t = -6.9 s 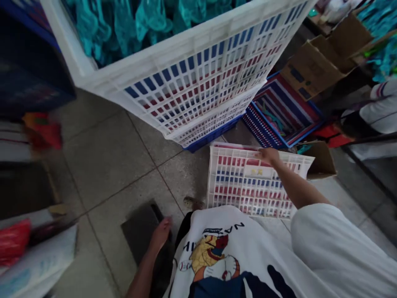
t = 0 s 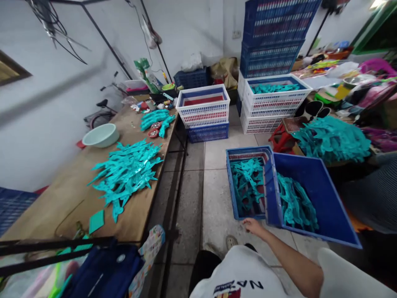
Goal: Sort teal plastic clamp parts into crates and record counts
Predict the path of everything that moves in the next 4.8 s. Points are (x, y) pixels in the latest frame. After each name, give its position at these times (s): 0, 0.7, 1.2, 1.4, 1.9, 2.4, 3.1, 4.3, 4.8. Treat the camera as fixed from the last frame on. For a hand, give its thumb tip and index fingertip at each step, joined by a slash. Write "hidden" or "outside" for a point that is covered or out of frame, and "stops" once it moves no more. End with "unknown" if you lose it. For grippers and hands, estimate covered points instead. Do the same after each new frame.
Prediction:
stack of empty crates with striped liner: (205, 109) (205, 109) (205, 109) (205, 109) (205, 109) (206, 108) (206, 95) (205, 87) (206, 81)

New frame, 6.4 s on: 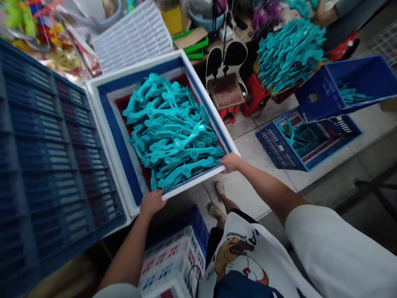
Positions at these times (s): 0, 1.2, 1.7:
white crate of teal clamp parts: (164, 128) (192, 158) (237, 201)
left hand: (164, 198)/(163, 195) (208, 226)/(202, 227) (230, 277)/(226, 268)
right hand: (221, 171)/(224, 165) (255, 192)/(258, 181) (290, 263)/(291, 252)

